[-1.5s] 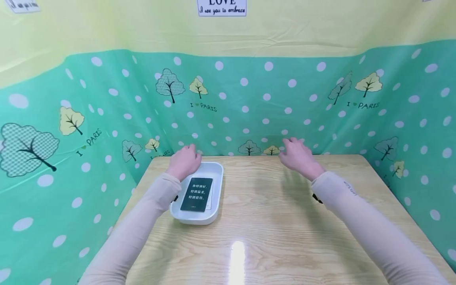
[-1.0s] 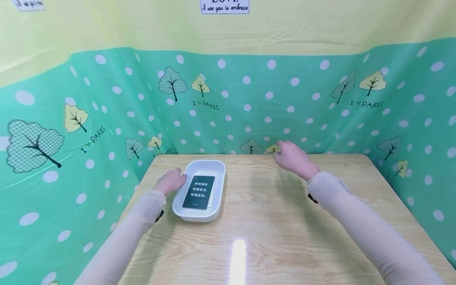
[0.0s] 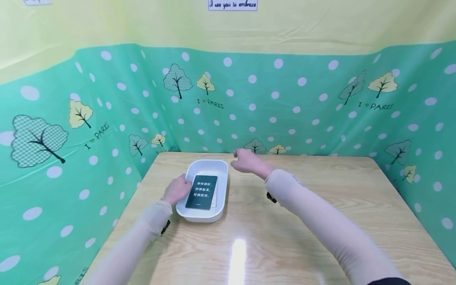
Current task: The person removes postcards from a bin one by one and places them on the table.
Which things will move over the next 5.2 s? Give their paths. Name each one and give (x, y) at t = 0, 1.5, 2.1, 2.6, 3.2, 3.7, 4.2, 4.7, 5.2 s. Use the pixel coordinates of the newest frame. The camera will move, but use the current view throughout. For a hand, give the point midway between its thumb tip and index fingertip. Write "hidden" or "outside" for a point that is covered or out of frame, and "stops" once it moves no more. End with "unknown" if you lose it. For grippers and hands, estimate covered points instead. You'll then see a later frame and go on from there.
dark green postcard with three lines of large white text: (202, 192) (201, 195) (204, 196) (203, 196) (200, 195) (206, 192) (215, 186) (223, 175) (236, 170)
right hand: (230, 159) (202, 193) (204, 196) (206, 190) (207, 190) (214, 185) (220, 179) (229, 169) (244, 164)

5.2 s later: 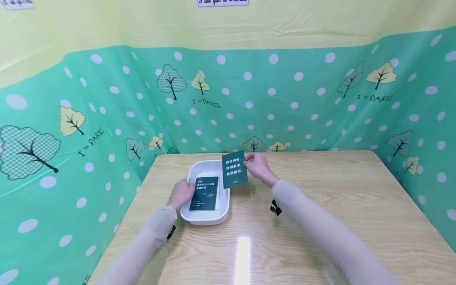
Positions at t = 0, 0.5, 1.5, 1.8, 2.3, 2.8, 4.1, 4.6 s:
dark green postcard with three lines of large white text: (234, 169) (247, 168) (254, 177) (254, 178) (255, 179) (255, 179) (253, 177) (250, 174)
right hand: (243, 163) (257, 162) (263, 173) (263, 175) (264, 176) (265, 177) (256, 190) (253, 187)

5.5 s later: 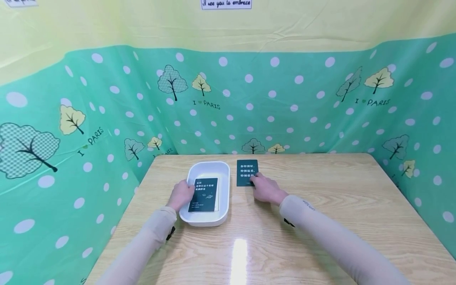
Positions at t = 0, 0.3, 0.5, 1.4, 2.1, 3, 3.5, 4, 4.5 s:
right hand: (250, 186) (250, 186) (250, 185) (253, 176) (250, 161) (233, 157) (219, 165) (205, 185) (202, 188)

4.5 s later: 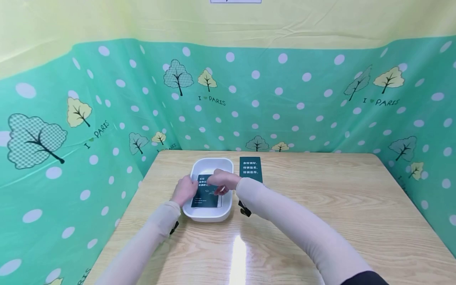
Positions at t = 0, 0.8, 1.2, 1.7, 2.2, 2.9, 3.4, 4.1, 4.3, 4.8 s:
dark green postcard with small white text and a drawing: (206, 191) (205, 191) (205, 191) (203, 188) (203, 188) (204, 189) (204, 189) (207, 187) (209, 186) (213, 184)
right hand: (206, 184) (205, 180) (208, 178) (211, 175) (210, 177) (210, 184) (209, 186) (213, 184) (215, 183) (219, 180)

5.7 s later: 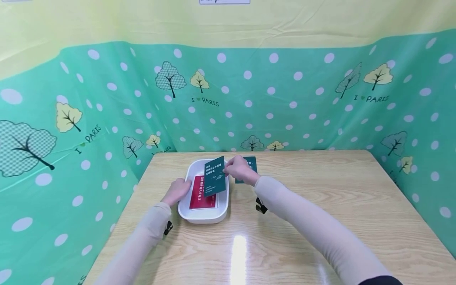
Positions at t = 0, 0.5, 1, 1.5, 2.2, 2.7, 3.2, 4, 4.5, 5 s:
dark green postcard with small white text and a drawing: (214, 177) (220, 171) (229, 167) (236, 163) (246, 162) (252, 163) (257, 166) stops
right hand: (221, 172) (228, 168) (236, 162) (244, 157) (254, 157) (261, 159) (265, 162) (266, 162) (267, 164) (266, 166)

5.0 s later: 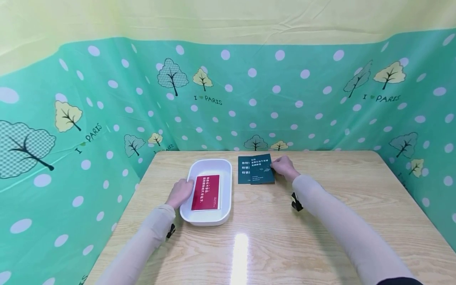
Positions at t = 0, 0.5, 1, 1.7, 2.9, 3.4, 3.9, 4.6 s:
right hand: (270, 167) (272, 168) (273, 169) (270, 181) (270, 183) (275, 185) (277, 181) (268, 158)

